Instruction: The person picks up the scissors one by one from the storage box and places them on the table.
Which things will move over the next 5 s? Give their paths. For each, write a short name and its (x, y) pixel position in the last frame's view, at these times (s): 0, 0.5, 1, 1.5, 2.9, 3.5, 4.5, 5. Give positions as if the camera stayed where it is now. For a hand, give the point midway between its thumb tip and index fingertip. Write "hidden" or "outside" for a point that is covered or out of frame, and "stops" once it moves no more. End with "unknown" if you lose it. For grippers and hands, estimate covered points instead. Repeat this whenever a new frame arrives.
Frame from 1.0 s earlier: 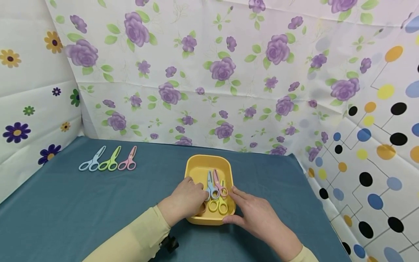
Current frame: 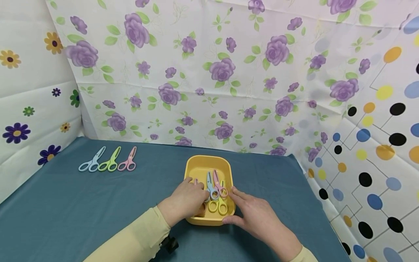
small light blue scissors: (210, 187) (209, 189) (208, 188) (207, 188) (207, 186) (203, 180) (188, 172) (180, 168)
left hand: (202, 203) (204, 203) (210, 201) (208, 203) (205, 198) (202, 192) (190, 184) (182, 181)

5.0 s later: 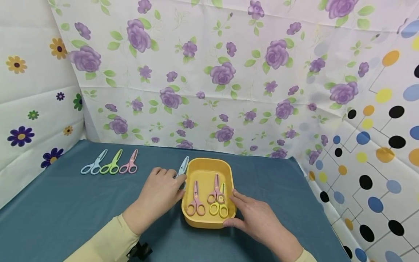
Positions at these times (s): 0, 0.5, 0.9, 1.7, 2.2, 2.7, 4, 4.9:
small light blue scissors: (181, 170) (174, 170) (172, 170) (167, 173) (167, 176) stops
left hand: (183, 183) (176, 181) (173, 181) (169, 185) (169, 187) (169, 189) (173, 200) (171, 197)

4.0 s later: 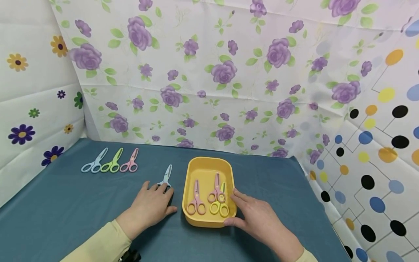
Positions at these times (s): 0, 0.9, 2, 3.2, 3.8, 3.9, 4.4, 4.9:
small light blue scissors: (166, 178) (166, 177) (158, 163) (148, 159) stops
left hand: (173, 199) (172, 196) (166, 179) (158, 174) unknown

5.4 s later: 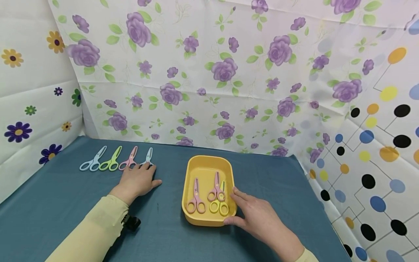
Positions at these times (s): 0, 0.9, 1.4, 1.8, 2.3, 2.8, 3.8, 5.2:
left hand: (157, 173) (157, 173) (157, 174) (156, 174) (158, 171) (166, 165) (193, 176) (202, 206)

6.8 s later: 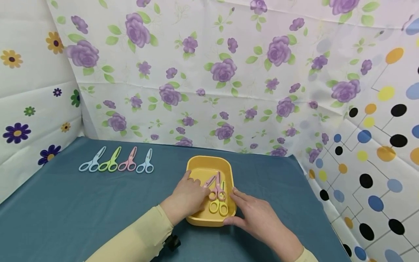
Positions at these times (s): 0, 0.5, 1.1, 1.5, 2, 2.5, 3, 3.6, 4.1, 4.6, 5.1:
small pink scissors: (207, 185) (207, 184) (208, 184) (208, 184) (208, 183) (207, 176) (200, 169) (185, 166) (176, 162) (170, 164) (170, 167)
left hand: (203, 198) (202, 195) (202, 196) (202, 196) (203, 194) (203, 187) (196, 183) (185, 179) (177, 175) (172, 174) (171, 179)

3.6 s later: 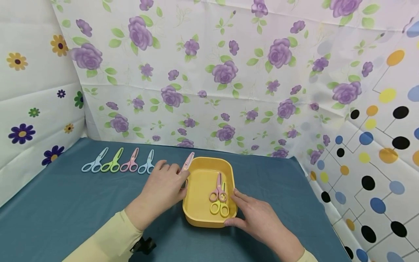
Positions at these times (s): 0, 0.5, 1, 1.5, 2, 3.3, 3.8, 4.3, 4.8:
small pink scissors: (186, 166) (178, 163) (172, 164) (172, 168) (171, 171) (171, 174) (170, 178) stops
left hand: (186, 180) (178, 176) (173, 175) (172, 179) (172, 184) (173, 187) (174, 195) (176, 199) (176, 199)

